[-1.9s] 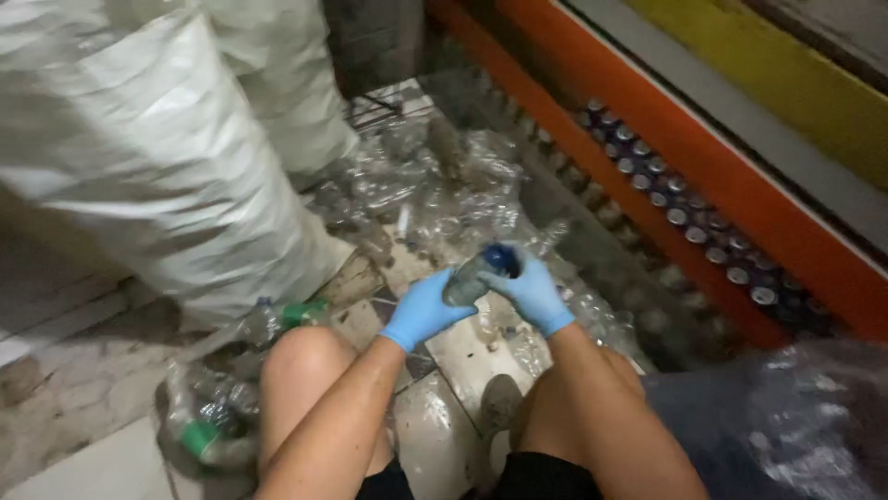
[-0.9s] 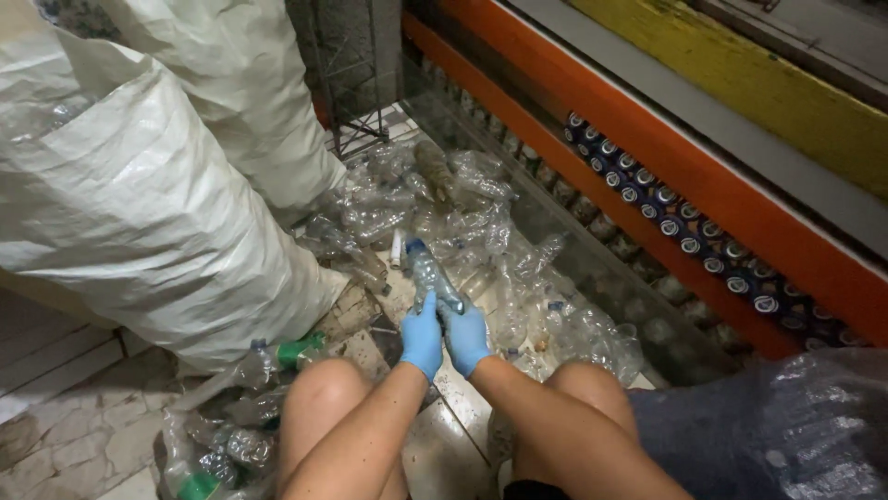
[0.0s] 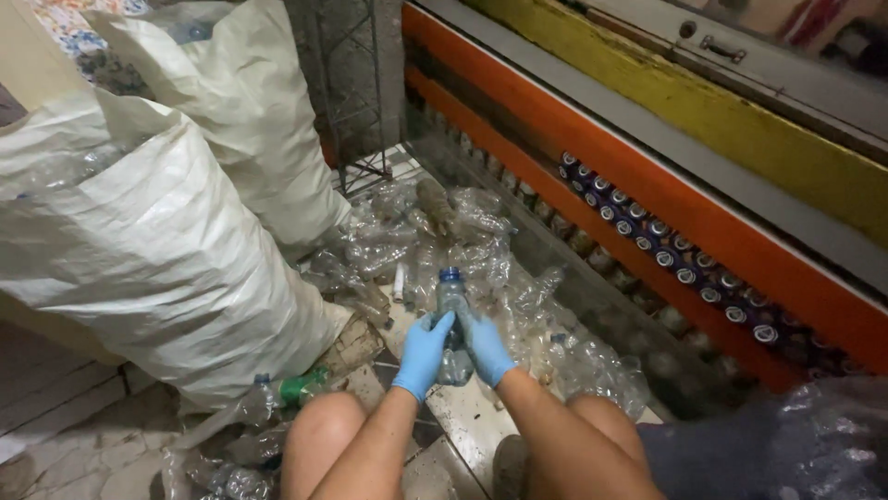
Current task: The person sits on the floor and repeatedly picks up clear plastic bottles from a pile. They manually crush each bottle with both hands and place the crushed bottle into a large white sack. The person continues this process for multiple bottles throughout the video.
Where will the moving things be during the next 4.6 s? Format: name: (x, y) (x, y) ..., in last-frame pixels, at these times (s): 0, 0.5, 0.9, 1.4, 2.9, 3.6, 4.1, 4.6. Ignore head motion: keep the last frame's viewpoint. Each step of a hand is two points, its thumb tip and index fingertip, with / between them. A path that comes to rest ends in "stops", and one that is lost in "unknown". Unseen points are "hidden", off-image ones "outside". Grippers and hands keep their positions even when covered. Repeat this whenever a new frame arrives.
clear bluish plastic bottle with blue neck: (452, 328) (443, 347) (444, 348) (447, 339) (432, 286) (435, 280) (442, 278) (443, 276)
left hand: (464, 315)/(455, 315) (447, 308)/(445, 316) (446, 312)/(442, 316) (451, 306)/(438, 312) (440, 301)/(433, 302) (442, 301)/(434, 302) (457, 308)/(447, 298) (452, 297)/(448, 299)
right hand: (433, 314)/(434, 323) (433, 316)/(436, 322) (442, 308)/(435, 319) (447, 302)/(447, 315) (443, 314)/(445, 315) (431, 317)/(431, 327) (444, 306)/(443, 324) (455, 296)/(449, 320)

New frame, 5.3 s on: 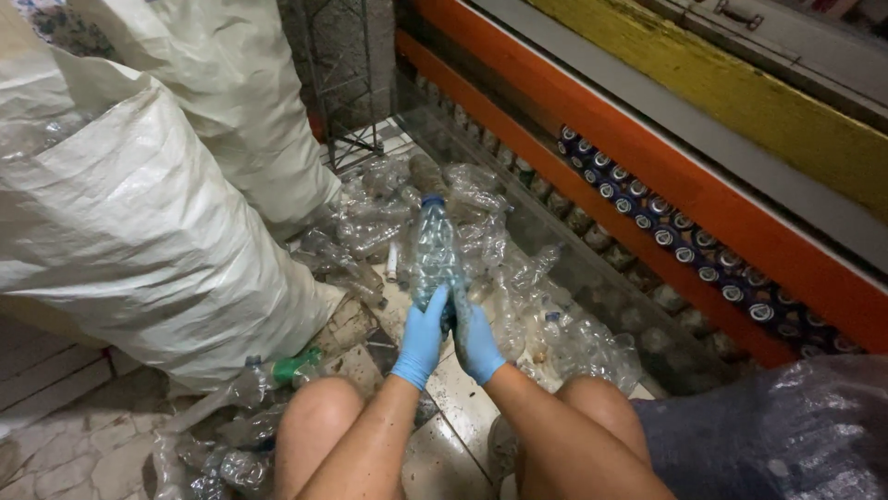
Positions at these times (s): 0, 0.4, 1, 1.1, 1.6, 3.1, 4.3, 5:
left hand: (447, 279)/(445, 281) (447, 281)/(445, 284) (450, 279)/(448, 284) (450, 278)/(449, 283) (446, 276)/(445, 281) (433, 307)/(435, 312) (448, 298)/(443, 294) (445, 298)/(441, 297)
right hand: (452, 289)/(434, 317) (451, 288)/(434, 303) (451, 284)/(438, 301) (449, 283)/(439, 300) (455, 275)/(446, 302) (436, 304)/(446, 321) (430, 327)/(425, 319) (416, 314)/(412, 313)

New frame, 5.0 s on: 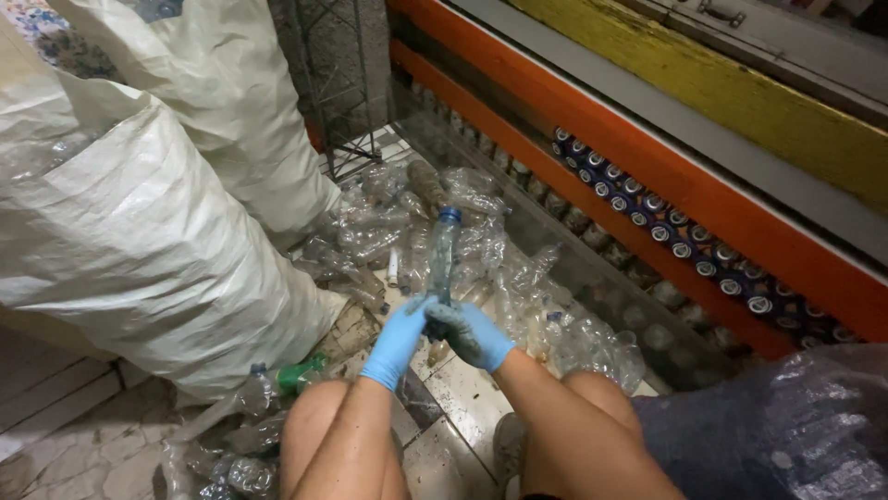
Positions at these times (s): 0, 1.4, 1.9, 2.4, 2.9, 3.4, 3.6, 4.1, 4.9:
clear bluish plastic bottle with blue neck: (441, 271) (403, 313) (410, 310) (389, 290) (415, 282) (422, 294) (452, 305) (421, 295) (433, 306)
left hand: (441, 302)/(438, 301) (418, 278)/(408, 286) (414, 266)/(410, 277) (359, 259)/(364, 264) (396, 275)/(380, 263) (431, 298)/(409, 280) (463, 319)/(447, 293) (414, 291)/(401, 283) (455, 306)/(427, 297)
right hand: (412, 318)/(409, 317) (403, 373)/(412, 362) (403, 364)/(422, 356) (422, 315)/(421, 301) (449, 282)/(448, 291) (438, 301)/(447, 320) (457, 288)/(460, 301) (445, 289)/(449, 325) (442, 304)/(444, 306)

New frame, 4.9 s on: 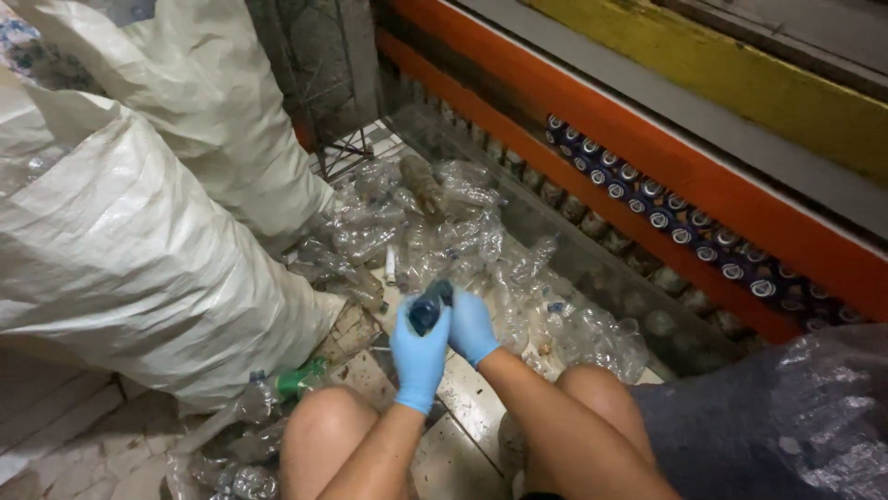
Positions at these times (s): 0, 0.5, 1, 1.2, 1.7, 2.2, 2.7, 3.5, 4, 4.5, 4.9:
clear bluish plastic bottle with blue neck: (430, 304) (430, 291) (427, 296) (431, 292) (433, 312) (428, 311) (452, 315) (432, 331) (434, 303) (432, 306) (421, 314)
left hand: (452, 303)/(424, 295) (423, 290)/(414, 280) (437, 304)/(425, 291) (424, 297)/(416, 283) (436, 309)/(426, 298) (432, 310)/(423, 302) (469, 319)/(452, 304) (408, 299)/(423, 284) (442, 300)/(437, 286) (443, 314)/(431, 297) (430, 311)/(419, 302)
right hand: (439, 302)/(441, 303) (439, 290)/(432, 288) (429, 290)/(434, 290) (434, 310)/(425, 282) (433, 307)/(431, 306) (419, 312)/(430, 303) (478, 278)/(459, 299) (440, 311)/(440, 305) (436, 286)/(433, 291) (430, 322)/(437, 308) (424, 314)/(423, 300)

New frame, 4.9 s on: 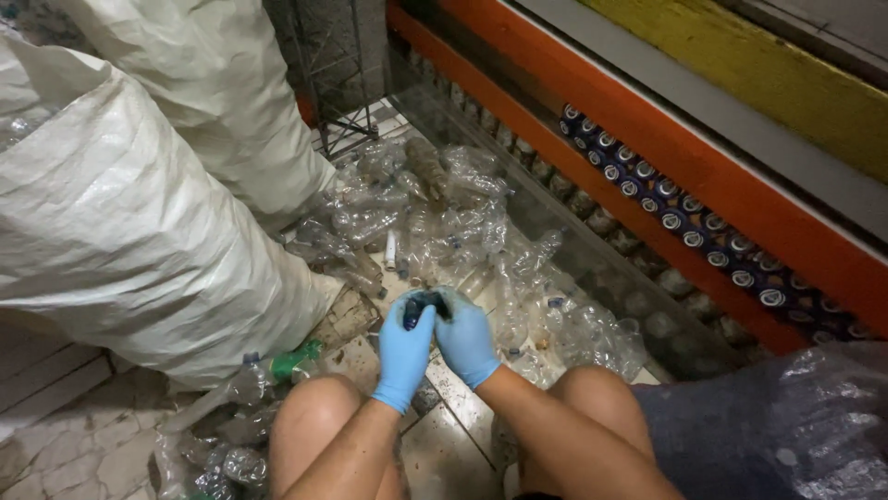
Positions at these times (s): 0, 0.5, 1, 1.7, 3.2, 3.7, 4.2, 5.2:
clear bluish plastic bottle with blue neck: (425, 307) (426, 299) (425, 303) (436, 304) (287, 288) (222, 428) (209, 478) (225, 480)
left hand: (434, 305)/(422, 295) (439, 293)/(423, 286) (460, 312)/(434, 289) (433, 288)/(423, 263) (303, 317)/(267, 280) (210, 430)/(211, 432) (219, 499)/(196, 499) outside/(254, 498)
right hand: (428, 308)/(427, 293) (423, 311)/(432, 303) (443, 308)/(437, 315) (434, 301)/(431, 306) (485, 270)/(483, 264) (494, 278)/(486, 277) (483, 285)/(477, 281) (477, 294)/(472, 291)

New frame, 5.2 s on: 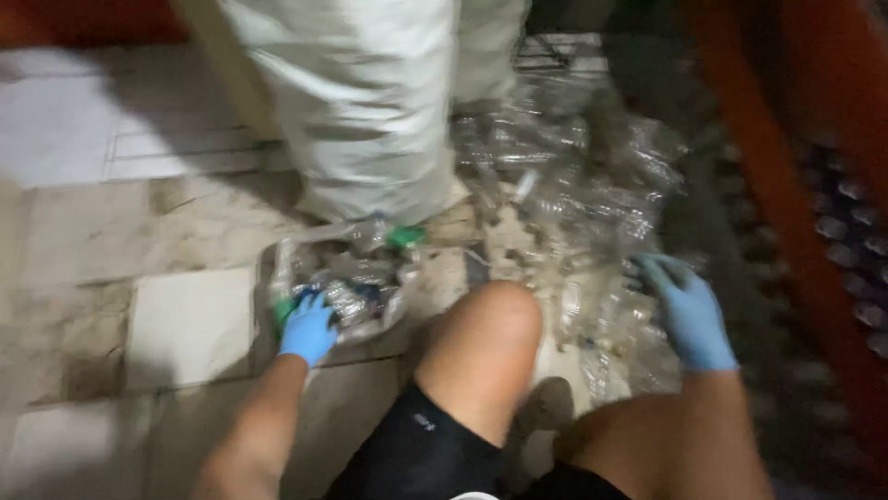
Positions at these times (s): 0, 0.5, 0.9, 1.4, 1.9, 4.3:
left hand: (333, 330)/(329, 320) (449, 157)/(451, 140) (526, 335)/(509, 323) (567, 343)/(562, 328) (544, 334)/(543, 330) (389, 202)/(389, 189)
right hand: (642, 264)/(632, 259) (682, 266)/(680, 268) (668, 280)/(663, 293) (549, 293)/(544, 302) (566, 262)/(579, 284) (585, 319)/(594, 323)

